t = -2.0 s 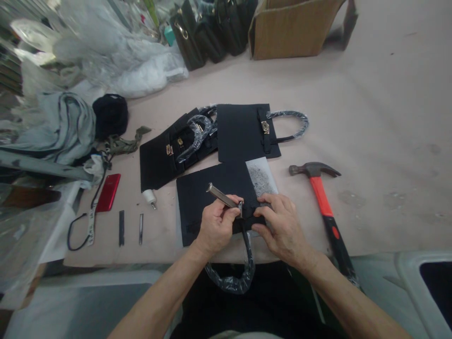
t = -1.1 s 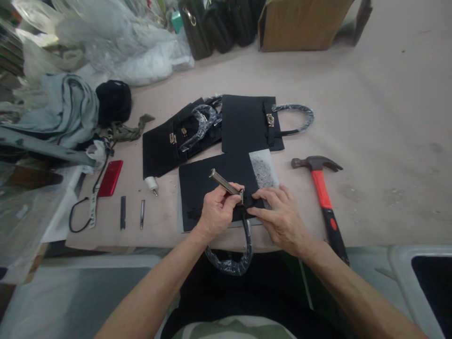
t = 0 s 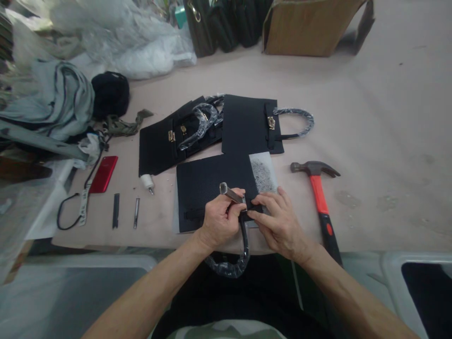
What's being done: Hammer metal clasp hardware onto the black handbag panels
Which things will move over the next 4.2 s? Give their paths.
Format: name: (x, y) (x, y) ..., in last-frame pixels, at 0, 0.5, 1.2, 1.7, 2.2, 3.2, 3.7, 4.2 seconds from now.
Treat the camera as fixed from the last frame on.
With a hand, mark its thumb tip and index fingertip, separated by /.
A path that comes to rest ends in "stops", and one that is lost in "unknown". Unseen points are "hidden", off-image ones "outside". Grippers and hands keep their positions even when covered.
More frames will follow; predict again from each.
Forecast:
red-handled claw hammer: (322, 208) (322, 208) (323, 211) outside (347, 268) (322, 208) stops
silver pronged punch tool: (232, 195) (238, 206) (245, 201) (248, 196) (249, 200) (177, 178) (101, 199) (104, 206)
left hand: (240, 202)/(245, 198) (245, 207)/(249, 203) (246, 207)/(252, 203) (246, 208)/(253, 206) (246, 207)/(250, 207) (191, 183)/(195, 182) (108, 207)/(110, 214) (185, 218)/(187, 214)
right hand: (261, 220)/(248, 215) (261, 220)/(250, 217) (317, 215)/(322, 213) (381, 256)/(370, 259) (356, 280)/(380, 283) (252, 217)/(254, 199) (252, 215)/(254, 197) (251, 212)/(245, 202)

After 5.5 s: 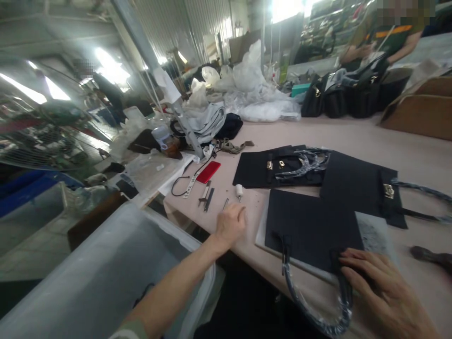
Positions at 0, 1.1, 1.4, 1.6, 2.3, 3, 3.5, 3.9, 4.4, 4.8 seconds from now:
red-handled claw hammer: (434, 257) (434, 257) (434, 257) (434, 257) (434, 257) (434, 257) (434, 257) (434, 257) outside outside
silver pronged punch tool: (206, 194) (214, 193) (218, 201) stops
flat dark steel chisel: (209, 200) (215, 201) (217, 203) (217, 217) (273, 218) (291, 227) (298, 231) (300, 233) (308, 236) (310, 234)
left hand: (248, 216)/(254, 214) (216, 206)/(213, 201) (219, 211)/(215, 207) (219, 225)/(213, 222) (286, 231)/(277, 225) (300, 237)/(302, 232) (306, 239)/(310, 240) (306, 242)/(311, 241) (310, 245)/(316, 245) (310, 245)/(316, 245)
right hand: (345, 268)/(339, 264) (345, 266)/(341, 265) (347, 267)/(344, 267) (348, 268)/(344, 267) (318, 270)/(303, 250) (347, 257)/(340, 257) (344, 260)/(340, 258) (411, 280)/(407, 274) outside outside

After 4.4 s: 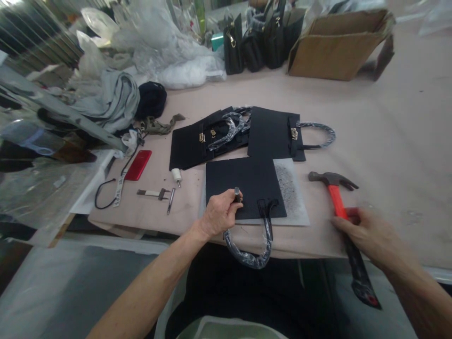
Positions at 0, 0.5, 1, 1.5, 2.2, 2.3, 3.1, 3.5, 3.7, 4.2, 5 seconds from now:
red-handled claw hammer: (342, 218) (363, 199) (296, 218) (282, 195) (284, 196) (283, 195) (333, 203) (328, 212) (325, 217) (275, 193) (278, 194)
flat dark steel chisel: (237, 195) (238, 192) (236, 197) (235, 198) (231, 192) (232, 192) (244, 194) (246, 194) (247, 194) (234, 186) (180, 193)
left hand: (238, 202)/(242, 200) (239, 202)/(243, 201) (238, 202)/(242, 202) (241, 204)/(242, 201) (239, 199)/(240, 196) (240, 199)/(241, 196) (246, 203)/(249, 202) (246, 204)/(250, 202) (247, 203)/(249, 202) (239, 191)/(239, 190) (182, 170)/(176, 175)
right hand: (332, 217)/(341, 219) (330, 204)/(336, 223) (308, 220)/(323, 233) (268, 197)/(280, 200) (266, 197)/(280, 200) (266, 198)/(280, 200) (311, 205)/(324, 225) unknown

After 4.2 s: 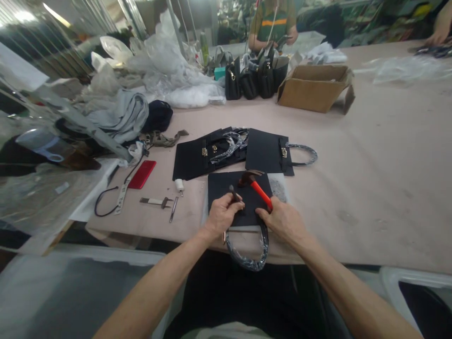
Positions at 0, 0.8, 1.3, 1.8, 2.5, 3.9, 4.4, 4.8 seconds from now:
red-handled claw hammer: (269, 203) (272, 204) (270, 205) (270, 205) (293, 196) hidden (327, 220) (327, 220)
black handbag panel with wrapped handle: (239, 197) (238, 198) (241, 199) (241, 199) (241, 199) (241, 199) (241, 202) (241, 206)
flat dark steel chisel: (235, 195) (184, 200) stops
white cylindrical punch: (179, 186) (179, 184) (225, 193) (236, 202) (241, 208) (246, 210) (213, 199) (192, 192)
left hand: (239, 200)/(238, 199) (185, 180)/(179, 185) (231, 196)/(226, 190) (241, 207)/(239, 200) (243, 213)/(244, 209) (251, 221)/(252, 211) unknown
right hand: (258, 209)/(268, 208) (259, 205)/(269, 210) (258, 208)/(269, 209) (259, 208)/(269, 208) (287, 200)/(290, 213) unknown

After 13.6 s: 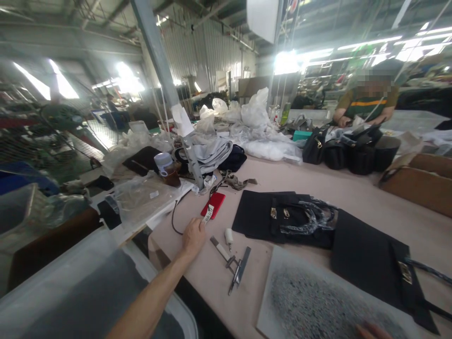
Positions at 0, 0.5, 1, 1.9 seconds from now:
white label strip with black cord: (208, 215) (202, 201) (202, 220) (202, 220)
left hand: (201, 222)/(204, 225) (197, 209)/(199, 210) (225, 206)/(226, 205) (272, 218)/(273, 212)

